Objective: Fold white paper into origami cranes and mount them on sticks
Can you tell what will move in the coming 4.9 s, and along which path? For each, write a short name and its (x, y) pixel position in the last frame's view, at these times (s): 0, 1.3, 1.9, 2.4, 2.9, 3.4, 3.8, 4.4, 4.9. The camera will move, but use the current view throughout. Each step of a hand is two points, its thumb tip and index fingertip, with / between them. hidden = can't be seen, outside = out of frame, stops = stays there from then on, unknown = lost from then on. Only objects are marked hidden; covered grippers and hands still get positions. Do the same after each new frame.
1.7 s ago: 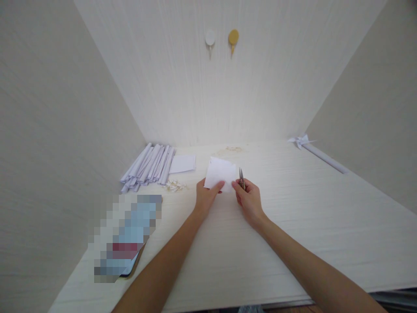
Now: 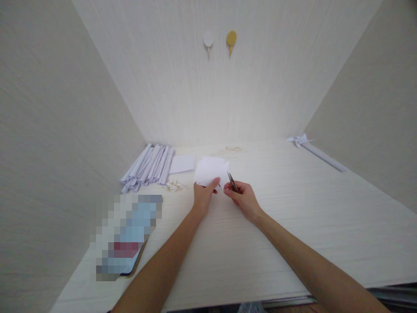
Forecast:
white paper square: (211, 171) (216, 172) (218, 172) (217, 174) (214, 172) (216, 173) (212, 170) (197, 168) (200, 169)
small metal thread snips: (233, 183) (233, 183) (236, 182) (236, 180) (234, 181) (235, 180) (234, 181) (218, 186) (219, 186)
left hand: (220, 178)/(216, 178) (224, 180)/(221, 181) (226, 182)/(222, 182) (224, 181)/(221, 180) (222, 180)/(219, 180) (224, 180)/(221, 181) (220, 178)/(217, 179) (208, 173)/(206, 174) (211, 174)/(210, 175)
right hand: (223, 190)/(225, 191) (223, 186)/(232, 194) (224, 187)/(235, 195) (227, 182)/(233, 195) (224, 186)/(229, 191) (225, 186)/(231, 193) (230, 179)/(227, 187) (218, 191)/(214, 197) (219, 189)/(215, 196)

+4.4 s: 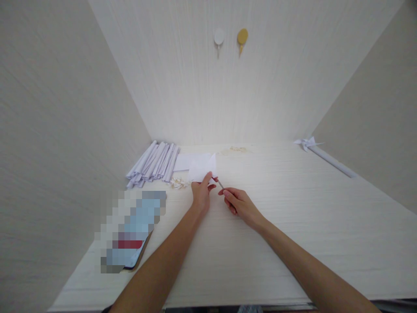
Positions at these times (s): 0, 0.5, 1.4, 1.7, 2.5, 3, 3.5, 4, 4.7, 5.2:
white paper square: (202, 167) (205, 168) (206, 168) (206, 168) (205, 168) (212, 169) (211, 169) (209, 171) (209, 170) (212, 171)
small metal thread snips: (222, 186) (223, 186) (223, 186) (223, 186) (224, 186) (235, 180) (239, 176) (232, 175) (231, 174) (241, 177)
left hand: (213, 172)/(211, 173) (215, 174)/(214, 175) (216, 174)/(215, 175) (216, 174)/(215, 175) (216, 174)/(214, 174) (222, 176)/(220, 176) (220, 176)/(220, 178) (217, 177)/(216, 178) (218, 177)/(217, 177) (222, 179)/(220, 179)
right hand: (222, 191)/(218, 196) (224, 189)/(219, 196) (224, 189)/(220, 195) (224, 189)/(220, 195) (223, 189)/(220, 196) (231, 182)/(229, 185) (240, 181)/(236, 179) (234, 178)/(231, 180) (231, 175)/(227, 174) (231, 178)/(231, 187)

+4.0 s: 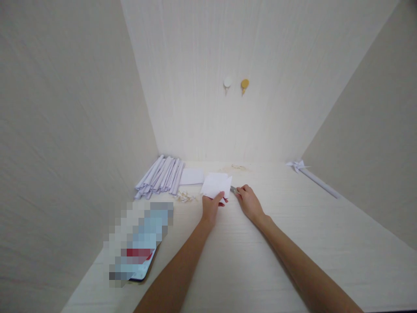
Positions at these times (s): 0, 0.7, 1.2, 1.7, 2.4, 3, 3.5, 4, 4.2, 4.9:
white paper square: (216, 185) (217, 184) (220, 186) (225, 187) stops
small metal thread snips: (235, 190) (233, 190) (244, 192) stops
left hand: (224, 191)/(223, 192) (225, 191)/(223, 192) (228, 193)/(226, 193) (232, 195)/(229, 195) (231, 195)/(229, 196) (230, 195)/(227, 195) (230, 195)/(228, 196) (231, 195)/(228, 195) (232, 195)/(229, 195) (223, 188)/(221, 190)
right hand: (236, 193)/(234, 195) (233, 191)/(230, 190) (237, 193)/(236, 201) (235, 196)/(235, 205) (233, 199)/(234, 204) (231, 205)/(235, 206) (231, 204)/(233, 205) (233, 201)/(234, 206) (230, 202)/(233, 207) (229, 203)/(230, 205)

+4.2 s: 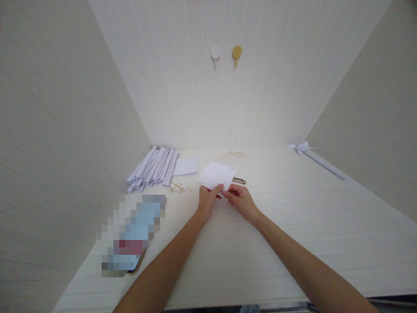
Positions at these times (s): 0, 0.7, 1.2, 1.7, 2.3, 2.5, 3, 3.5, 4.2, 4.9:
white paper square: (217, 176) (218, 178) (224, 173) (225, 174) (225, 178) (223, 176) (218, 173) stops
left hand: (224, 184)/(222, 184) (215, 178)/(213, 179) (222, 185)/(221, 186) (227, 189)/(225, 189) (231, 191)/(229, 196) (228, 188)/(227, 190) (226, 183)/(224, 186) (223, 182)/(221, 183) stops
right hand: (221, 191)/(225, 197) (222, 193)/(222, 194) (236, 180)/(238, 182) (242, 176)/(241, 181) (241, 178)/(243, 187) (240, 178)/(241, 185) (228, 185)/(226, 194) (226, 187)/(225, 195) (221, 193)/(222, 197) (221, 198)/(221, 198)

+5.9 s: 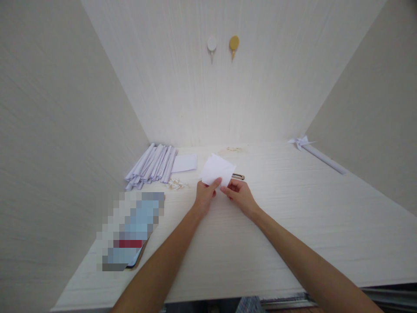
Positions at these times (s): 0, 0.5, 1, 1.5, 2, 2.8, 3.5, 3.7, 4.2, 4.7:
right hand: (219, 187)/(225, 192) (220, 187)/(221, 183) (224, 183)/(227, 186) (230, 177)/(236, 184) (224, 183)/(226, 191) (218, 193)/(218, 194) (220, 187)/(222, 194) (218, 191)/(218, 194) (218, 190)/(220, 195) (219, 189)/(218, 190)

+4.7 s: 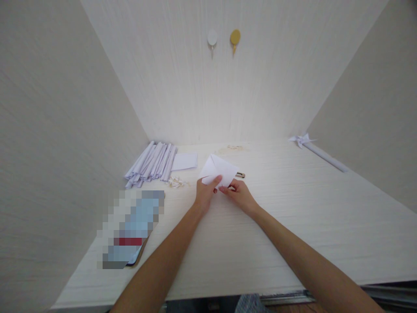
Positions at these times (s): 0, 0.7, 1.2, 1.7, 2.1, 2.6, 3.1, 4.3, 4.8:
left hand: (222, 175)/(218, 179) (228, 182)/(224, 178) (221, 176)/(217, 177) stops
right hand: (219, 187)/(218, 188) (236, 172)/(238, 178) (223, 181)/(225, 191) (221, 185)/(224, 191) (219, 191)/(218, 191) (220, 191)/(220, 193) (218, 188)/(221, 194) (220, 186)/(224, 198) (219, 184)/(226, 194)

